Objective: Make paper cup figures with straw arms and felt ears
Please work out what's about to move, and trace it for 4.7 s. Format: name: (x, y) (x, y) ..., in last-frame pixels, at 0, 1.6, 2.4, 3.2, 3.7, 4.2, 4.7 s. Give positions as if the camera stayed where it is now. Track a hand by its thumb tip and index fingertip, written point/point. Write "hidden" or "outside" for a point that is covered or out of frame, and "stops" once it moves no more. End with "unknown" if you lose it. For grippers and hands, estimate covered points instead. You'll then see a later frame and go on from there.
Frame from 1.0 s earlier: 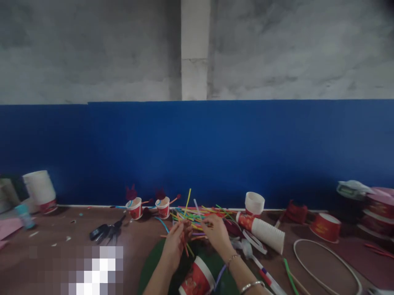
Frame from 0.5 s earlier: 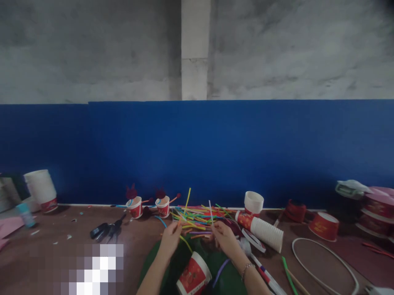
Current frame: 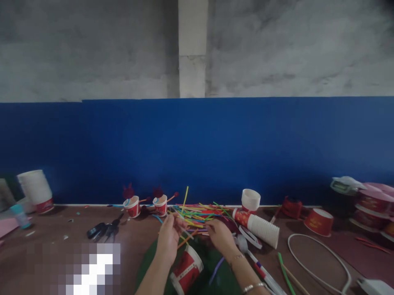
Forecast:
small bundle of purple, pink and orange straws: (179, 229) (187, 235) (186, 244) (200, 249) (201, 249) (209, 257) (206, 259)
left hand: (176, 214)/(178, 216) (183, 217)/(185, 215) (187, 215)/(190, 216) (204, 224)/(209, 233) (206, 229)/(209, 243) (220, 241)/(218, 255) (214, 241)/(216, 250)
right hand: (207, 227)/(204, 231) (196, 231)/(191, 230) (208, 228)/(210, 234) (197, 245)/(202, 247) (194, 248)/(201, 248) (207, 237)/(209, 239) (209, 233)/(208, 236)

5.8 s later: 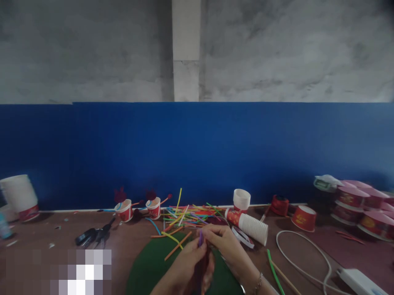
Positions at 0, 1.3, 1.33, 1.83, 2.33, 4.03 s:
small bundle of purple, pink and orange straws: (201, 251) (198, 249) (198, 249) (199, 249) (202, 249) (164, 219)
left hand: (209, 238)/(214, 245) (205, 239)/(204, 252) (205, 238)/(204, 252) (210, 237)/(208, 248) (208, 239)/(206, 254) (173, 215)/(170, 227)
right hand: (201, 230)/(198, 240) (210, 229)/(194, 231) (210, 229)/(194, 230) (199, 232)/(199, 239) (199, 231)/(202, 243) (194, 264)/(192, 268)

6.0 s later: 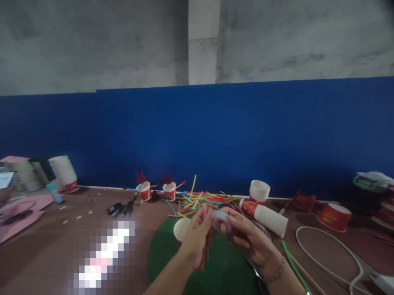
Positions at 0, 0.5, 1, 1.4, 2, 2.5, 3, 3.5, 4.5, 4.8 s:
small bundle of purple, pink and orange straws: (204, 227) (201, 220) (201, 222) (200, 221) (200, 221) (200, 218) stops
right hand: (225, 216)/(222, 219) (222, 220)/(215, 216) (224, 220)/(214, 213) (224, 221)/(214, 214) (224, 223)/(213, 212) (222, 223)/(211, 215) (221, 224)/(211, 216) (221, 227)/(210, 215) (219, 224)/(210, 215) (218, 221)/(210, 214)

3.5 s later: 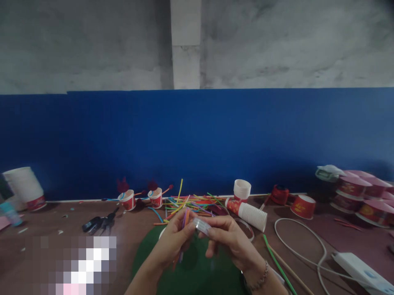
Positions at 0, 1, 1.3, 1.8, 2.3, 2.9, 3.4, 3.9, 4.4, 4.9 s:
small bundle of purple, pink and orange straws: (184, 225) (184, 223) (185, 223) (184, 223) (185, 224) (194, 227) (178, 222) (183, 230) (179, 217) (181, 219)
roll of clear tape: (202, 227) (202, 224) (201, 223) (201, 224) (201, 219) (200, 227) (206, 238) (203, 253) (194, 228) (201, 231)
left hand: (196, 222)/(194, 221) (196, 220)/(194, 219) (196, 219)/(194, 219) (196, 220)/(194, 221) (197, 221)/(196, 217) (192, 229)/(194, 231) (193, 226)/(193, 213) (199, 240)/(193, 241) (191, 211)/(193, 218) (190, 215)/(192, 226)
right hand: (205, 230)/(195, 219) (203, 227)/(195, 220) (202, 225)/(195, 218) (202, 227)/(194, 218) (200, 223)/(196, 208) (205, 235)/(191, 218) (214, 231)/(203, 235) (207, 241)/(196, 239) (198, 229)/(195, 215) (196, 229)/(194, 224)

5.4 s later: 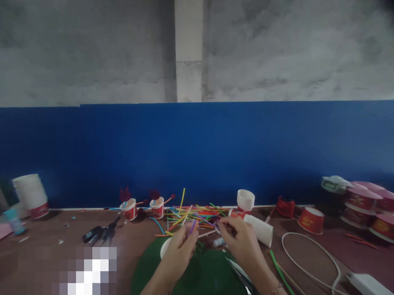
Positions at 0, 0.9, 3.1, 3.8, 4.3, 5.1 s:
small bundle of purple, pink and orange straws: (191, 229) (208, 247) (205, 240) (204, 237) (205, 238) (205, 234)
roll of clear tape: hidden hidden (221, 245) (223, 264) hidden hidden
left hand: (202, 228)/(203, 230) (217, 248)/(219, 265) unknown
right hand: (219, 223)/(217, 227) (211, 228)/(210, 232) (212, 250)/(206, 245) (212, 252)/(208, 250) (214, 247)/(208, 246) (211, 233)/(208, 240)

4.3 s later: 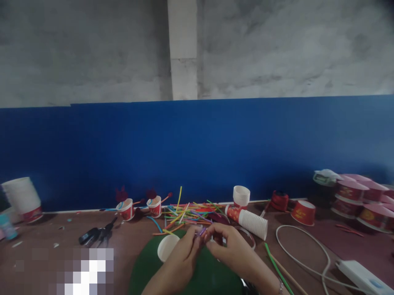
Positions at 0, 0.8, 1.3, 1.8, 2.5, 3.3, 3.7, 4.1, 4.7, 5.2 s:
small bundle of purple, pink and orange straws: (201, 234) (201, 231) (202, 232) (201, 234) (195, 234) (195, 241) (199, 243) (205, 248) (210, 253) (206, 250)
roll of clear tape: hidden hidden hidden hidden (216, 253) (216, 260) (213, 245) (210, 232) stops
left hand: (203, 235)/(209, 242) (198, 233)/(202, 236) (202, 233)/(206, 235) (206, 232)/(206, 234) (189, 226)/(193, 226) (196, 231)/(200, 236) (211, 241)/(210, 247) (217, 250)/(217, 262) (220, 262)/(221, 254) (218, 251)/(218, 264)
right hand: (210, 243)/(204, 243) (207, 230)/(204, 236) (208, 230)/(208, 243) (206, 230)/(207, 248) (205, 233)/(206, 245) (205, 246)/(206, 257) (212, 216)/(209, 218) (206, 218)/(203, 224) (202, 228)/(201, 224) (202, 227)/(201, 223)

